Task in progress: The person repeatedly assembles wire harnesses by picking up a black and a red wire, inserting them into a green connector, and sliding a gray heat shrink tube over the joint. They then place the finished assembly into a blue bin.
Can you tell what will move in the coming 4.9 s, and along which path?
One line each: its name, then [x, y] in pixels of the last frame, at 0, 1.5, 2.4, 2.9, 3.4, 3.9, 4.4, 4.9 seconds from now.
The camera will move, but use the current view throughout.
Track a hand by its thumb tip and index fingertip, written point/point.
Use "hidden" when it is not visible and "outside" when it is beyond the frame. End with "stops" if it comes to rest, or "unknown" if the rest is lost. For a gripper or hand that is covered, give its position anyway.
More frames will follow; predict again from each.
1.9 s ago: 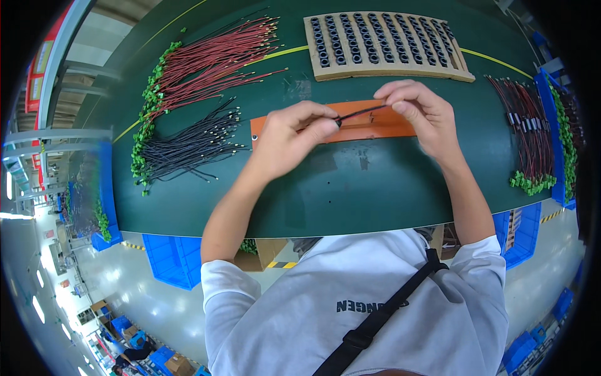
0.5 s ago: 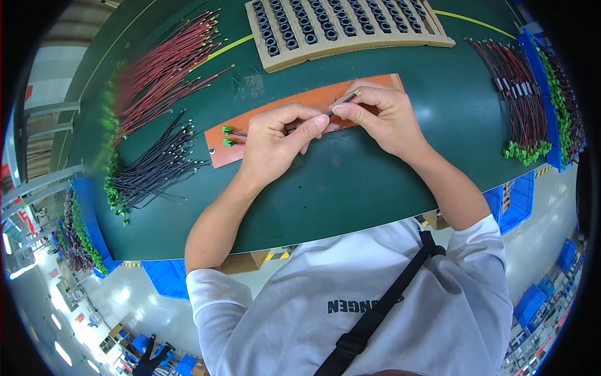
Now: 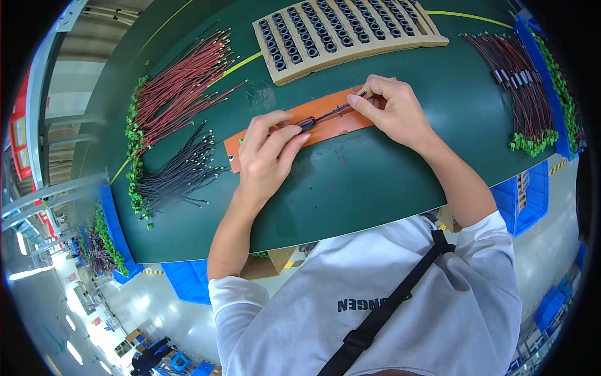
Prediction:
red and black wire harness with gray sleeve: [308, 123] [338, 114] [332, 118] [330, 112] [320, 122] stops
left hand: [299, 132]/[294, 127] [360, 100]/[357, 100] [377, 96]/[371, 106] [338, 115]/[339, 100] [325, 135]/[328, 112] [330, 134]/[334, 114] [320, 133]/[329, 109] [316, 126]/[330, 115]
right hand: [353, 100]/[362, 103] [379, 93]/[392, 98] [378, 81]/[393, 96] [377, 77]/[390, 90] [374, 82]/[391, 87] [372, 80]/[386, 91] [370, 81]/[386, 92] [373, 82]/[390, 93]

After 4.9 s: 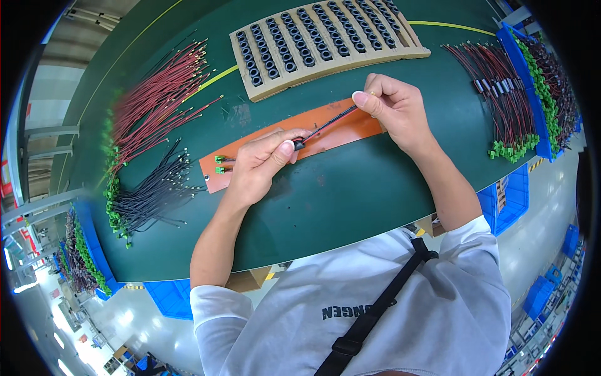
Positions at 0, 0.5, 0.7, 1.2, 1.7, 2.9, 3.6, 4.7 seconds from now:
red and black wire harness with gray sleeve: [298, 144] [303, 137] [303, 139] [301, 134] [241, 114] [520, 91] hidden hidden
left hand: [294, 144]/[308, 132] [296, 143]/[301, 133] [304, 147]/[308, 133] [300, 140]/[305, 126] [242, 117]/[252, 98] [337, 174]/[338, 168] [310, 188]/[310, 183] [140, 200]/[138, 190]
right hand: [354, 98]/[371, 109] [352, 99]/[370, 110] [354, 100]/[370, 110] [360, 94]/[376, 107] [347, 104]/[334, 85] [518, 93]/[520, 93] [403, 10]/[407, 6] [397, 4]/[404, 7]

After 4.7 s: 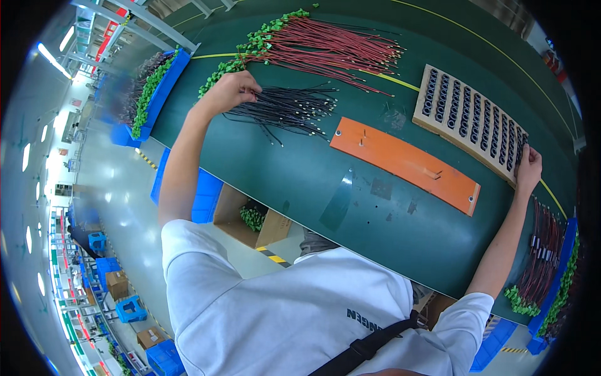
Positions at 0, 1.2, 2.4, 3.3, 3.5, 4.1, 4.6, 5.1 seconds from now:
red and black wire pair with green connectors: hidden [204, 38] [392, 164] [426, 167] [424, 164] [424, 175] [458, 151] [427, 161]
gray cylindrical sleeve: hidden [524, 145] [489, 176] [477, 171] [477, 170] [448, 177] [513, 172] [444, 168]
left hand: [254, 97]/[260, 88] [193, 27]/[196, 22] [443, 192]/[445, 188] [449, 174]/[450, 173] [448, 170]/[450, 170] [438, 182]/[460, 139] [411, 141]/[408, 141] [392, 158]/[390, 154]
right hand: [527, 144]/[528, 149] [527, 143]/[528, 149] [501, 185]/[489, 167] [485, 179]/[483, 164] [485, 178]/[482, 164] [460, 179]/[452, 162] [524, 178]/[517, 160] [452, 172]/[439, 152]

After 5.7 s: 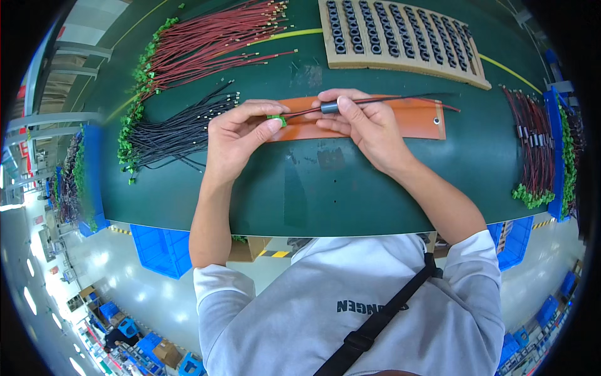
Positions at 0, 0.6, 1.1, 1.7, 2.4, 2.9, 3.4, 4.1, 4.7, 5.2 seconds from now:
red and black wire pair with green connectors: [362, 101] [359, 104] [361, 103] [351, 109] [349, 100] [296, 117] [260, 95] [302, 57] [306, 64] [307, 79]
gray cylindrical sleeve: [330, 107] [320, 108] [320, 108] [314, 114] [320, 117] [309, 128] [317, 121] [327, 113] [327, 109] [321, 118]
left hand: [274, 123]/[278, 110] [268, 113]/[271, 101] [271, 126]/[270, 111] [274, 126]/[269, 115] [284, 128]/[279, 102] [281, 113]/[289, 93] [204, 90]/[206, 72] [293, 109]/[290, 101] [300, 125]/[291, 121] [319, 127]/[310, 125]
right hand: [343, 98]/[320, 98] [333, 101]/[311, 101] [332, 102]/[312, 103] [326, 110]/[305, 109] [324, 110]/[312, 106] [311, 131]/[313, 129] [318, 122]/[319, 127] [331, 95]/[321, 106] [333, 90]/[323, 102] [326, 102]/[321, 102]

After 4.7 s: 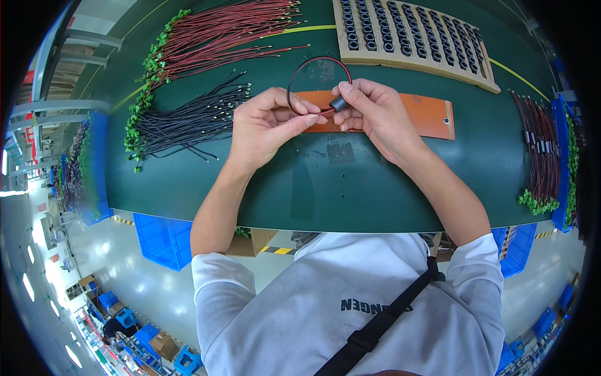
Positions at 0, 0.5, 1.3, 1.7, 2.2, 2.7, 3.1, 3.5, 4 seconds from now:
red and black wire pair with green connectors: [319, 58] [320, 72] [374, 107] [382, 106] [384, 111] [369, 115] stops
gray cylindrical sleeve: [338, 103] [332, 112] [352, 110] [352, 112] [351, 114] [351, 117] [359, 112] stops
left hand: [310, 118]/[302, 113] [329, 121]/[320, 119] [365, 97]/[371, 96] [374, 111]/[374, 112] [373, 115]/[373, 116] [358, 80]/[367, 87] [346, 115]/[352, 107] [353, 123]/[354, 113] [350, 118]/[352, 108]
right hand: [345, 85]/[334, 96] [337, 96]/[332, 97] [427, 98]/[416, 97] [403, 102]/[399, 106] [406, 101]/[401, 112] [406, 104]/[411, 107] [409, 106]/[416, 112] [410, 109]/[420, 116] [406, 110]/[413, 118]

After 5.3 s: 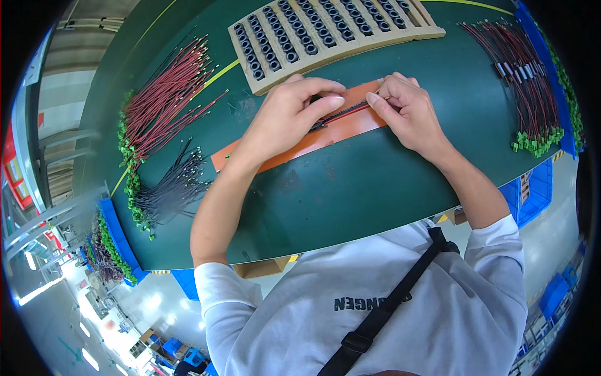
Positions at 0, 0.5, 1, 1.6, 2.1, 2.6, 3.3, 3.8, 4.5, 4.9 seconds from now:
red and black wire pair with green connectors: [329, 119] [321, 127] [323, 128] [322, 121] [321, 128] [312, 116] [311, 120] [320, 123] [318, 139] [543, 74]
gray cylindrical sleeve: [316, 125] [311, 131] [313, 130] [304, 128] [308, 136] [300, 127] [301, 131] [312, 131] [346, 140] [542, 70]
left hand: [337, 104]/[337, 98] [361, 107]/[357, 116] [358, 107]/[354, 118] [309, 141]/[314, 115] [312, 147]/[317, 122] [303, 136]/[309, 115] [309, 140]/[311, 109] [310, 139]/[319, 119] [307, 170]/[298, 124] [337, 156]/[341, 142]
right hand: [371, 99]/[385, 106] [368, 96]/[383, 103] [364, 95]/[380, 104] [357, 105]/[381, 100] [355, 78]/[370, 89] [334, 88]/[329, 81] [346, 64]/[325, 84] [354, 64]/[332, 85] [370, 133]/[359, 129] unknown

